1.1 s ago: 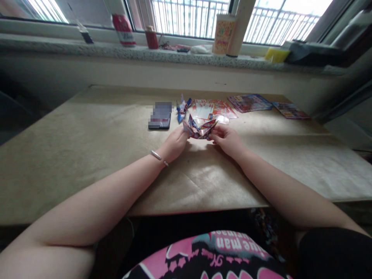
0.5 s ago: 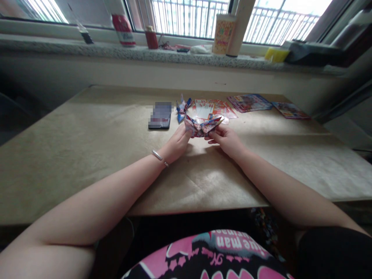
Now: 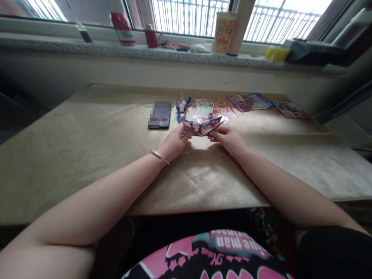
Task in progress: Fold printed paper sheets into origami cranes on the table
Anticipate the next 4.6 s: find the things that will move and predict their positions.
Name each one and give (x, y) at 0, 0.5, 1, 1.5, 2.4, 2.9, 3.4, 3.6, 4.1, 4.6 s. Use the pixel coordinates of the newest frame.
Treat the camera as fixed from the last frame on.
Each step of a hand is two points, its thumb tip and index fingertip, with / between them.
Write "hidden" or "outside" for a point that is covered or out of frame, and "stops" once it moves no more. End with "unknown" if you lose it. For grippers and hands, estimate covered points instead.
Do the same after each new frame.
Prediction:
left hand: (191, 132)/(194, 129) (197, 131)/(196, 128) (199, 130)/(197, 129) (198, 123)/(195, 124) (205, 130)/(198, 132) (205, 133)/(198, 133) (205, 134)/(198, 129) (203, 136)/(198, 128) (203, 139)/(200, 129) (203, 140)/(203, 130)
right hand: (207, 134)/(208, 133) (205, 135)/(203, 137) (205, 130)/(204, 133) (202, 122)/(204, 126) (202, 128)/(204, 132) (200, 133)/(203, 133) (199, 135)/(201, 132) (199, 136)/(201, 132) (199, 136)/(201, 132) (198, 142)/(199, 134)

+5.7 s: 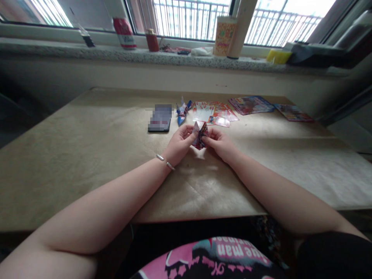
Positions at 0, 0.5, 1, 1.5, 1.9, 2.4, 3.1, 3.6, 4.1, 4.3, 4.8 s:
partly folded printed paper: (199, 136) (199, 139) (200, 142) (200, 143) (200, 145) (201, 143) (201, 139) stops
left hand: (203, 132)/(198, 133) (201, 131)/(197, 132) (203, 134)/(197, 134) (204, 133)/(198, 134) (207, 135)/(199, 135) (206, 134)/(200, 132) (205, 139)/(199, 134) (207, 143)/(200, 138) (204, 142)/(201, 136) stops

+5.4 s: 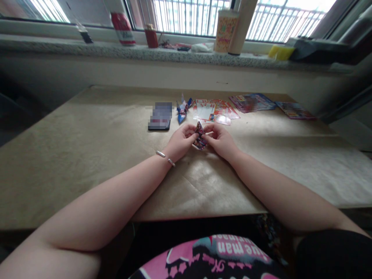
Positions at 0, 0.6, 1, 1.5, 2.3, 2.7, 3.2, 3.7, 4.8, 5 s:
left hand: (201, 135)/(198, 131) (198, 141)/(200, 142) (198, 143)/(199, 144) (198, 145)/(199, 146) (197, 144)/(200, 144) (201, 143)/(204, 141) (203, 143)/(202, 138) (200, 141)/(202, 134) (196, 142)/(198, 139) (197, 144)/(197, 140)
right hand: (201, 137)/(203, 132) (204, 138)/(205, 138) (201, 147)/(202, 139) (200, 149)/(202, 137) (200, 148)/(200, 131) (200, 148)/(200, 130) (205, 140)/(200, 130) (207, 140)/(200, 130) (204, 145)/(202, 142) (203, 146)/(202, 143)

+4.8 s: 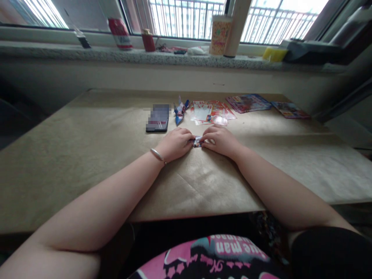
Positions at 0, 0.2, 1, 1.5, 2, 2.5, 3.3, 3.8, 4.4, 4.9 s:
left hand: (193, 143)/(195, 140) (194, 144)/(194, 141) (191, 138)/(193, 138) (190, 140)/(194, 139) (191, 141)/(191, 143) (195, 143)/(193, 144) (187, 141)/(187, 143) (187, 141)/(190, 136) (194, 141)/(194, 141) (195, 144)/(195, 143)
right hand: (201, 145)/(199, 142) (200, 146)/(199, 143) (205, 142)/(203, 140) (203, 143)/(201, 139) (200, 143)/(200, 146) (202, 143)/(202, 144) (207, 142)/(207, 143) (206, 142)/(208, 144) (204, 136)/(201, 133) (202, 143)/(202, 144)

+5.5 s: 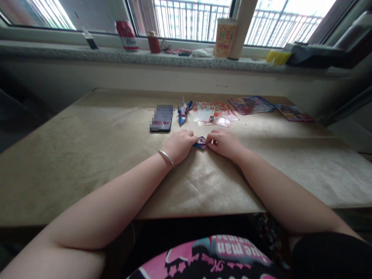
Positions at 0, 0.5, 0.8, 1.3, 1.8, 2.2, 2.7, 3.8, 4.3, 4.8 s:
left hand: (193, 142)/(194, 144) (192, 144)/(194, 147) (192, 142)/(189, 145) (191, 143)/(190, 142) (197, 143)/(194, 136) (196, 144)/(193, 133) stops
right hand: (208, 144)/(207, 145) (205, 144)/(205, 145) (201, 147)/(200, 141) (202, 144)/(205, 141) (198, 149)/(198, 143) (198, 149)/(199, 143) (198, 149)/(198, 143) (201, 144)/(203, 144) stops

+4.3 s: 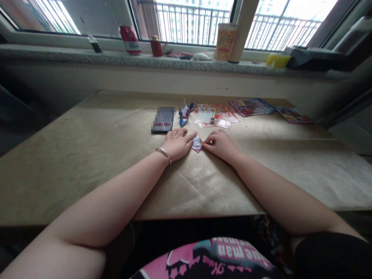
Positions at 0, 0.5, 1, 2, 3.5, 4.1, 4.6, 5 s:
left hand: (193, 140)/(195, 133) (193, 140)/(194, 132) (196, 143)/(197, 137) (195, 143)/(196, 142) (194, 145)/(196, 147) stops

